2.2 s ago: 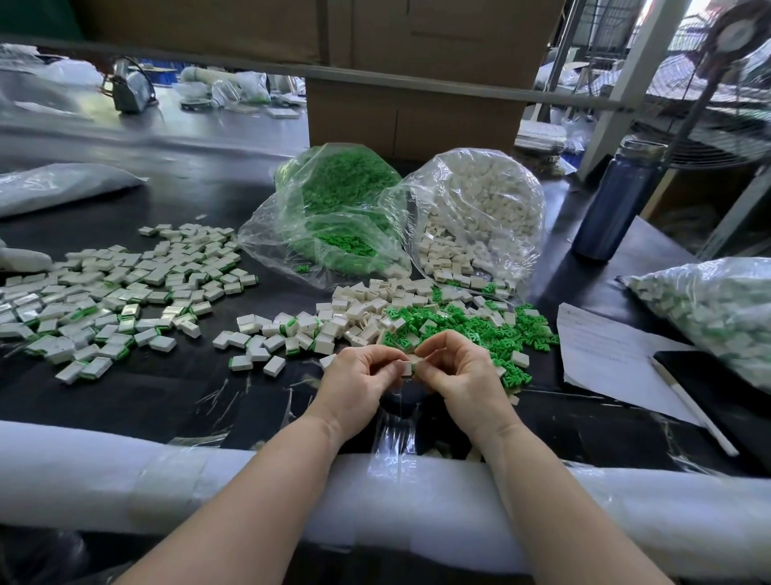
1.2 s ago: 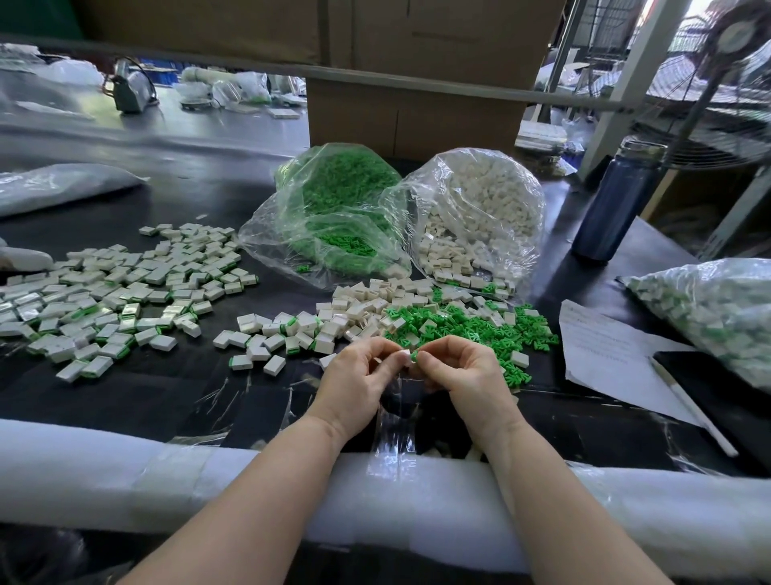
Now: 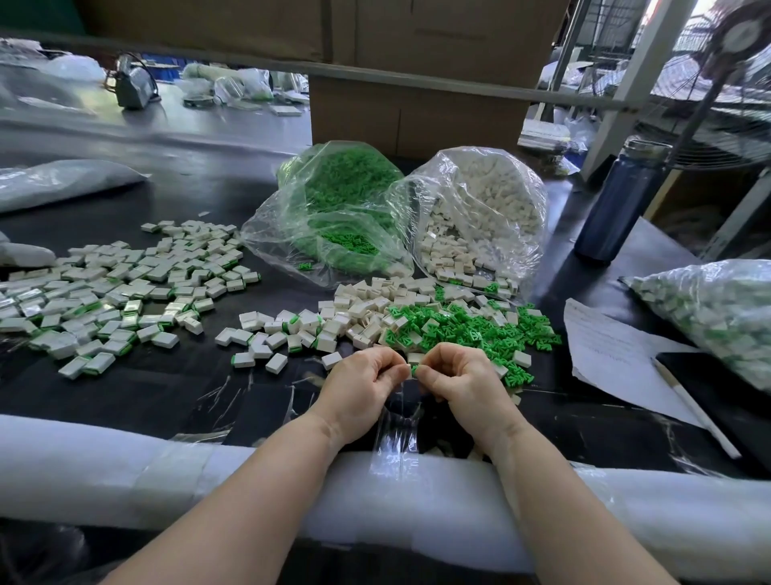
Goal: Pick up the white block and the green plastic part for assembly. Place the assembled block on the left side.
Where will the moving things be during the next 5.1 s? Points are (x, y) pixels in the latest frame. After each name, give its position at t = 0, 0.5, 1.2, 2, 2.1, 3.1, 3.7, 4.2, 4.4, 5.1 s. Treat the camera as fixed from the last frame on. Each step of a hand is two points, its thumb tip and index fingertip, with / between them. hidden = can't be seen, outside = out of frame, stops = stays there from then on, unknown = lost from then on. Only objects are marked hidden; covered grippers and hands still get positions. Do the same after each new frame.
left hand: (409, 365)/(410, 374) (413, 370)/(410, 375) (410, 362)/(417, 362) (419, 372)/(427, 363) (415, 374)/(427, 365) (416, 380)/(426, 374) (417, 378)/(426, 373) (420, 369)/(426, 363) (415, 362)/(418, 357) (384, 344)/(385, 326)
right hand: (410, 368)/(415, 376) (404, 375)/(415, 383) (408, 358)/(411, 361) (404, 355)/(391, 368) (405, 357)/(392, 370) (408, 361)/(397, 376) (408, 361)/(395, 375) (410, 349)/(393, 365) (413, 349)/(407, 349) (425, 346)/(427, 360)

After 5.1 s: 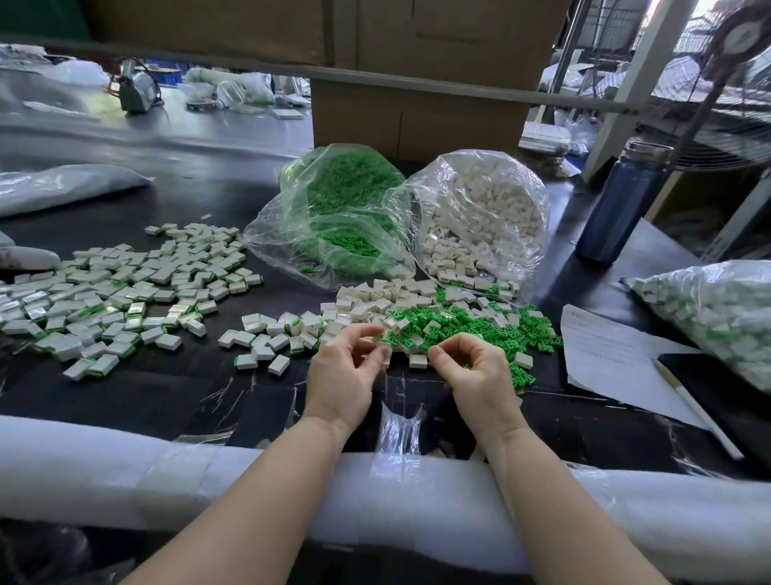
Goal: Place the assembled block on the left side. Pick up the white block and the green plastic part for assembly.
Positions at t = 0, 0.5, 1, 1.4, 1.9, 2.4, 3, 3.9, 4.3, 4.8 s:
white plastic block: hidden (384, 358) (384, 358) (384, 358) (390, 364) (392, 363) (395, 365) (402, 358) (402, 360) (402, 366)
left hand: (385, 346)/(386, 327) (351, 342)/(342, 316) (369, 348)/(367, 320) (381, 353)/(378, 338) (384, 353)/(385, 346) (383, 353)/(388, 342) (387, 354)/(391, 344) (400, 366)/(411, 350) (404, 366)/(405, 355) (402, 363)/(414, 357)
right hand: (426, 347)/(428, 362) (444, 343)/(445, 354) (449, 355)/(444, 350) (428, 359)/(436, 349) (431, 354)/(435, 352) (441, 342)/(435, 350) (427, 354)/(429, 357) (426, 356)/(424, 351) (421, 354)/(415, 349) (421, 355)/(415, 350)

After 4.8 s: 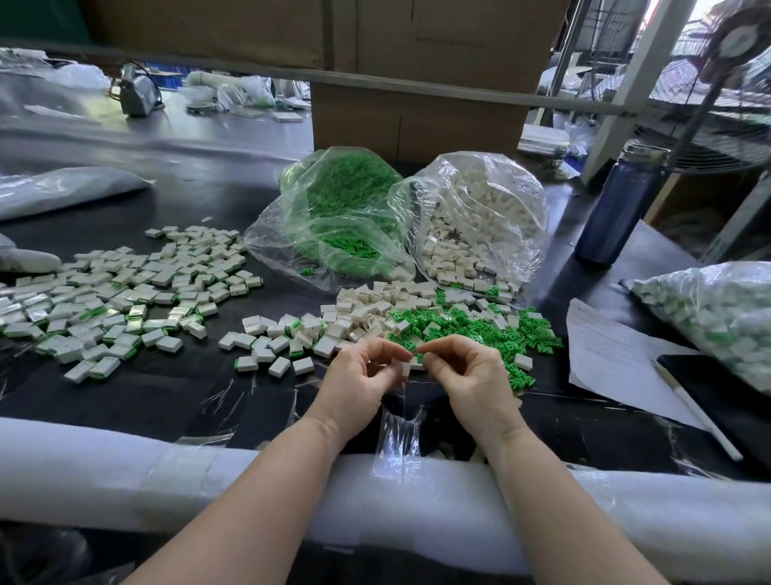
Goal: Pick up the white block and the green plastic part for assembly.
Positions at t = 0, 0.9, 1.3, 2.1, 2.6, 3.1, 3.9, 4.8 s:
left hand: (402, 364)/(414, 359) (413, 370)/(418, 360) (411, 365)/(412, 352) (412, 369)/(412, 358) (411, 369)/(414, 360) (408, 373)/(418, 369) (404, 360)/(412, 367) (416, 378)/(415, 365)
right hand: (421, 356)/(415, 351) (419, 360)/(413, 360) (420, 360)/(415, 359) (417, 362)/(416, 361) (413, 367)/(411, 367) (411, 375)/(415, 367) (413, 361)/(413, 367) (415, 365)/(414, 363)

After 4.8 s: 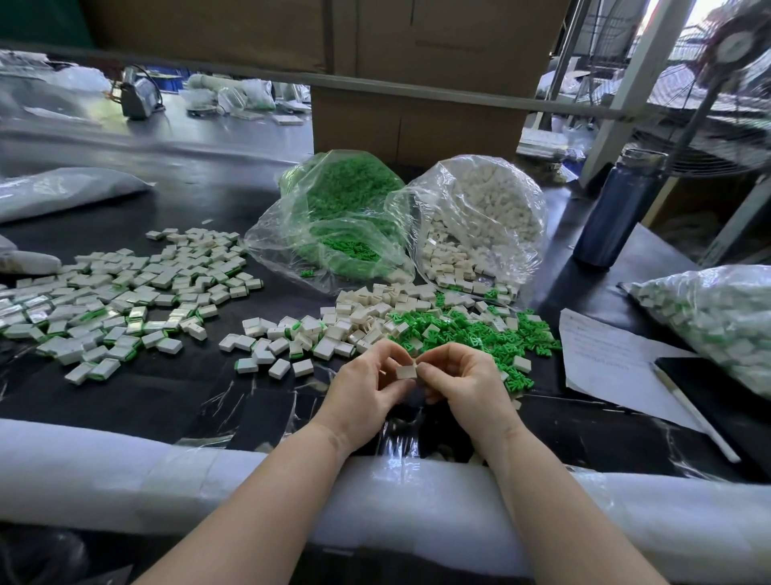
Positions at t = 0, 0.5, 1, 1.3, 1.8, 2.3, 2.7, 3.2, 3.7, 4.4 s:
left hand: (415, 380)/(415, 367) (404, 359)/(411, 366) (413, 373)/(420, 379) (413, 377)/(418, 384) (414, 375)/(420, 372) (414, 371)/(421, 364) (423, 378)/(428, 366) (419, 380)/(426, 371) (419, 384)/(428, 376) (415, 364)/(418, 359)
right hand: (415, 367)/(413, 365) (410, 364)/(411, 369) (412, 367)/(417, 376) (408, 375)/(415, 383) (403, 375)/(411, 374) (405, 358)/(398, 378) (402, 366)/(396, 370) (403, 368)/(394, 376) (407, 370)/(394, 375) (409, 360)/(405, 353)

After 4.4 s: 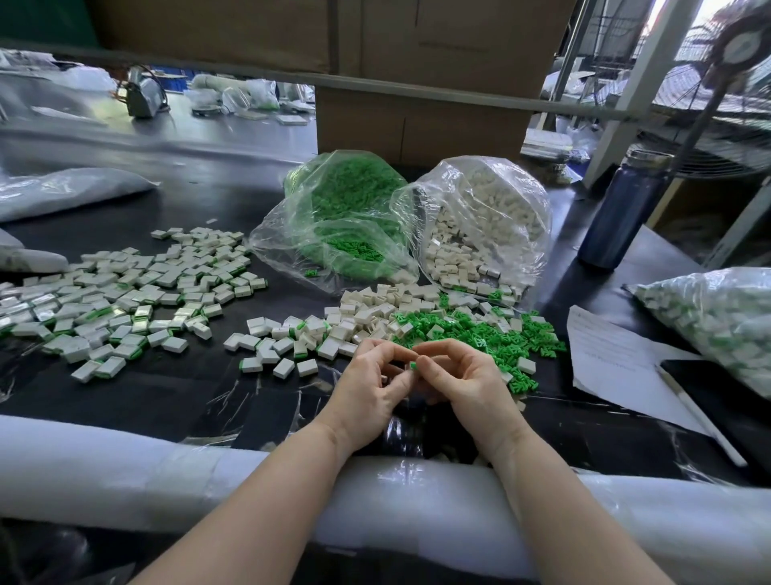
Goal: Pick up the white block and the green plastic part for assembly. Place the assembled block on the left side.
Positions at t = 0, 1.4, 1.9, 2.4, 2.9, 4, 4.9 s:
white plastic block: hidden (386, 374) (386, 374) (386, 374) (386, 374) (410, 369) (407, 371)
small green plastic part: hidden hidden hidden hidden hidden (430, 356) (417, 368)
left hand: (419, 365)/(422, 360) (344, 349)/(335, 322) (351, 354)/(348, 339) (363, 356)/(358, 356) (377, 357)/(371, 357) (409, 369)/(409, 364) (404, 367)/(404, 364)
right hand: (413, 361)/(409, 354) (434, 361)/(437, 364) (448, 364)/(447, 343) (445, 358)/(432, 329) (444, 358)/(439, 338) (426, 362)/(430, 357) (420, 369)/(414, 366)

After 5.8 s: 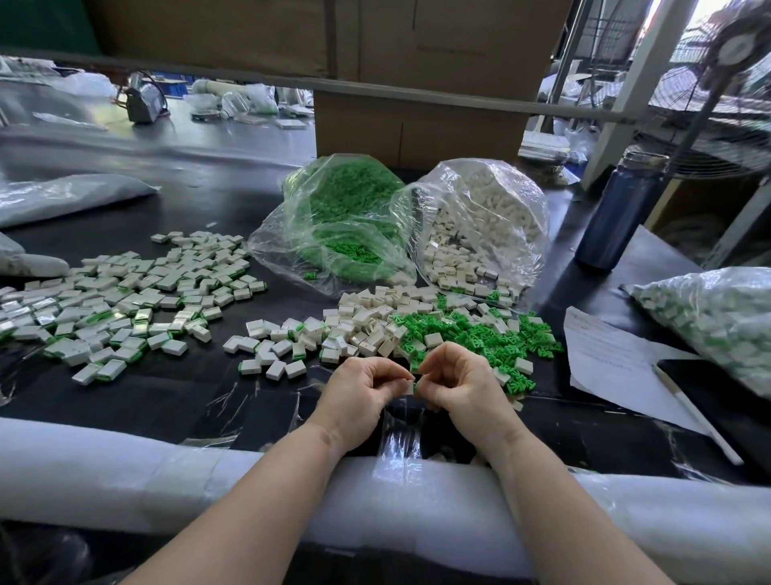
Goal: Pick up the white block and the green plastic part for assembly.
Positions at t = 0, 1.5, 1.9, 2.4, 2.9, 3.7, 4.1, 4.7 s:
left hand: (409, 379)/(418, 379) (410, 376)/(411, 389) (413, 380)/(410, 394) (415, 385)/(414, 400) (410, 369)/(414, 361) (407, 379)/(415, 383) (409, 382)/(414, 381) (412, 376)/(418, 374)
right hand: (414, 385)/(419, 374) (412, 376)/(414, 384) (411, 381)/(415, 388) (411, 386)/(414, 390) (416, 366)/(413, 354) (410, 377)/(415, 385) (408, 382)/(413, 390) (404, 380)/(410, 380)

